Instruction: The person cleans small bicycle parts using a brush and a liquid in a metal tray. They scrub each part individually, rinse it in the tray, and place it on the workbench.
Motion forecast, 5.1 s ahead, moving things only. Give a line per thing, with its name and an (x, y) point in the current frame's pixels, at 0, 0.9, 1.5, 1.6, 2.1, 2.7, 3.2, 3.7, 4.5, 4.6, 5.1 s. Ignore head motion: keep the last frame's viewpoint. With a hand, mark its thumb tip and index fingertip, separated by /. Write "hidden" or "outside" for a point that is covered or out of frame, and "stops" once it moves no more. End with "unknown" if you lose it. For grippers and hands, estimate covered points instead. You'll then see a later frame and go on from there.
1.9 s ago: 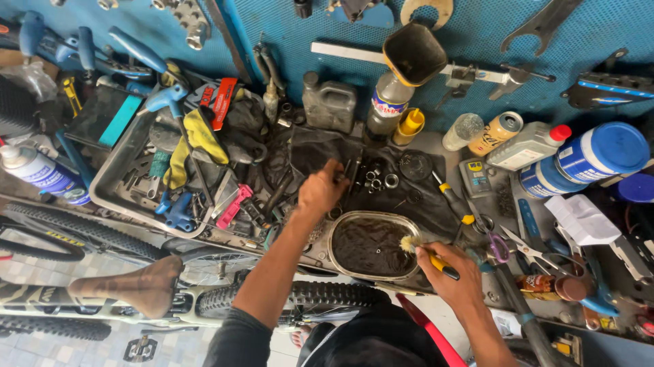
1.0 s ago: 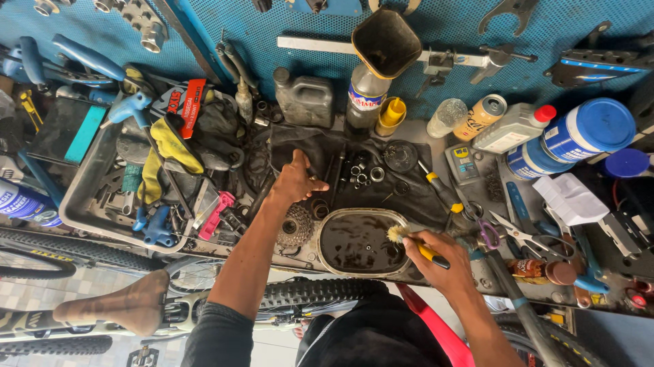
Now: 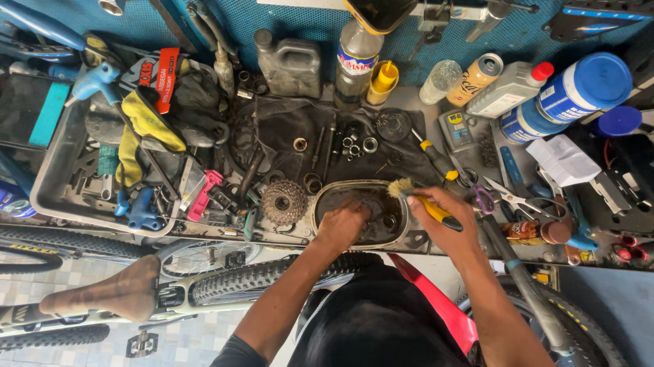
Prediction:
yellow-handled brush: (427, 206) (396, 215) (400, 213) (390, 213) (408, 209) (396, 213) stops
small metal nut: (357, 208) (348, 206) (348, 208) (344, 207) (349, 203) (347, 209) (347, 209) (350, 209) (340, 207) stops
left hand: (361, 223)/(366, 212) (345, 206)/(350, 202) (347, 203)/(352, 200) (348, 204)/(351, 200) (346, 201)/(349, 197) (349, 211)/(339, 194) (349, 212)/(338, 193) (348, 212)/(349, 201) (345, 209)/(335, 187) stops
right hand: (411, 201)/(416, 191) (383, 218)/(387, 205) (380, 205)/(384, 209) (377, 205)/(381, 209) (390, 204)/(393, 208) (380, 208)/(382, 206) (378, 206)/(381, 204) (381, 213)/(385, 205) (372, 204)/(376, 205) (373, 203)/(376, 204) (379, 206)/(381, 204)

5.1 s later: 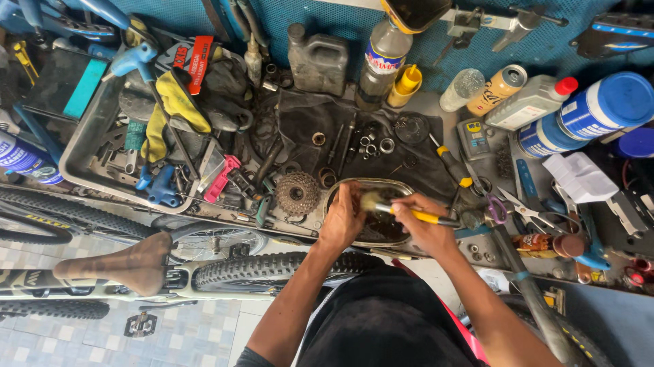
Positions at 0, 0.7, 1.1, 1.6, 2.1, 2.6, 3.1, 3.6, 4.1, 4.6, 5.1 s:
yellow-handled brush: (411, 213) (433, 216) (432, 223) (420, 211) (418, 212) (420, 206) (404, 210) (412, 208) (412, 211) (412, 211) (412, 204)
dark cylindrical hub part: (327, 177) (327, 177) (329, 176) (332, 174) (330, 173) (353, 200) (355, 204) (360, 201) (365, 200) (361, 202) (360, 208)
left hand: (362, 208)/(357, 185) (375, 202)/(377, 187) (363, 164)/(364, 147) (324, 178)/(331, 165) (333, 172)/(327, 166) (356, 204)/(355, 195) (359, 205)/(357, 197) (362, 202)/(358, 195) (364, 203)/(362, 196) (361, 206)/(359, 199) (363, 208)/(360, 206)
right hand: (397, 206)/(398, 205) (420, 209)/(421, 206) (417, 214)/(420, 212) (405, 205)/(411, 200) (404, 208)/(409, 201) (400, 202)/(403, 200) (390, 203)/(393, 200) (395, 200)/(399, 198) (396, 202)/(401, 202) (397, 206)/(405, 203) (392, 194)/(398, 199)

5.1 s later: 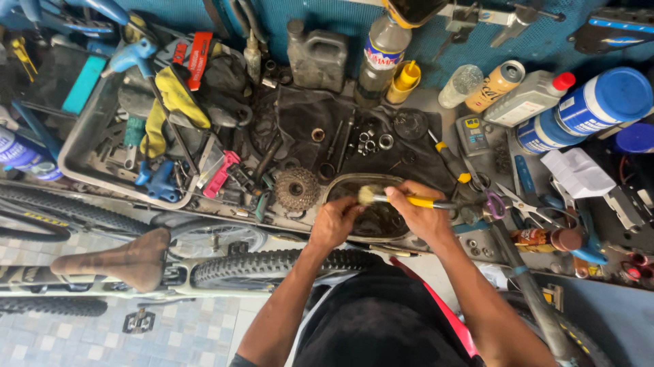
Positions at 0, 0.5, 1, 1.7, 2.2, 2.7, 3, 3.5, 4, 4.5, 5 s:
dark cylindrical hub part: (359, 205) (362, 201) (367, 202) (358, 205) (363, 200) (364, 199) (365, 201) (368, 195) (359, 199) stops
left hand: (362, 206)/(359, 203) (362, 204)/(360, 197) (363, 205)/(366, 195) (360, 201)/(361, 193) (364, 201)/(362, 195) (367, 201)/(364, 194) (365, 203)/(364, 196) (364, 198)/(367, 187) (361, 201)/(360, 191) stops

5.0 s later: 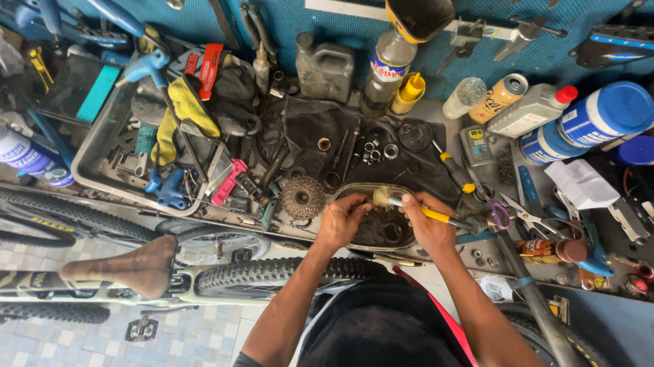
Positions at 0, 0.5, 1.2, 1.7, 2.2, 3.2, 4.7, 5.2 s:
yellow-handled brush: (423, 210) (428, 213) (423, 213) (409, 217) (412, 219) (423, 212) (411, 217) (413, 220)
right hand: (407, 197)/(406, 203) (411, 201)/(411, 209) (403, 209)/(404, 201) (394, 210)/(395, 201) (396, 209)/(399, 202) (404, 205)/(410, 205) (393, 206)/(399, 204) (398, 218)/(405, 207)

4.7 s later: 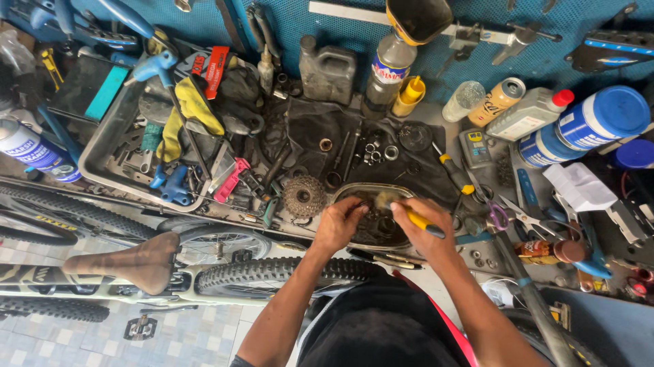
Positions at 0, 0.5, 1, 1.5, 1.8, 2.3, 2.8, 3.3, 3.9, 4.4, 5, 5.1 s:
yellow-handled brush: (412, 216) (413, 220) (417, 206) (414, 205) (415, 207) (415, 208) (409, 210) (414, 205) (420, 205) (417, 207) (417, 208) (411, 212)
dark cylindrical hub part: (365, 207) (359, 206) (365, 203) (363, 201) (363, 201) (360, 193) (356, 199) (363, 199) (359, 198) (363, 199) (366, 202) (363, 205)
right hand: (393, 206)/(400, 204) (399, 218)/(406, 207) (397, 196)/(399, 199) (398, 193)/(400, 202) (400, 194)/(400, 203) (401, 205)/(402, 198) (389, 205)/(390, 200) (396, 197)/(398, 194) (406, 200)/(405, 195) (399, 206)/(400, 198) stops

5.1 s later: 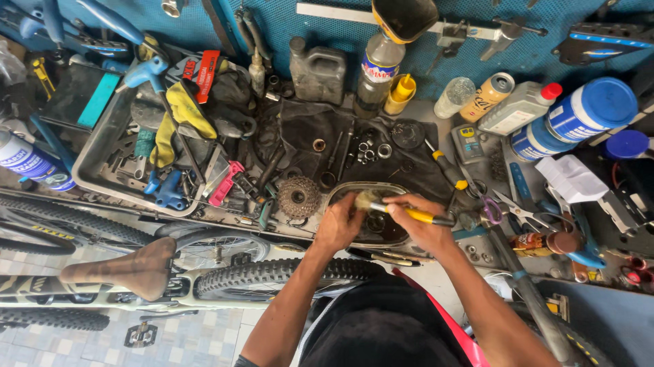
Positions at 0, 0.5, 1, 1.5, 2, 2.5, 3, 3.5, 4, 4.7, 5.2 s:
yellow-handled brush: (406, 212) (409, 213) (408, 206) (412, 214) (412, 216) (419, 209) (415, 213) (410, 223) (408, 231) (412, 225) (431, 219)
dark cylindrical hub part: (358, 207) (360, 205) (360, 204) (360, 207) (354, 204) (365, 197) (368, 205) (366, 210) (355, 218) (357, 218) (380, 210)
left hand: (364, 209)/(361, 200) (362, 207)/(359, 199) (361, 206)/(359, 198) (362, 207)/(359, 197) (357, 206)/(353, 193) (361, 199)/(362, 188) (367, 203)/(365, 197) (361, 210)/(361, 203) (356, 221)/(354, 207) (357, 217)/(361, 207) (378, 208)/(380, 201)
right hand: (393, 208)/(392, 199) (396, 213)/(396, 204) (391, 204)/(390, 195) (399, 213)/(401, 205) (401, 215)/(407, 210) (402, 199)/(401, 203) (398, 208)/(398, 205) (402, 229)/(396, 213) (398, 235)/(408, 220) (400, 222)/(395, 215) (420, 217)/(415, 208)

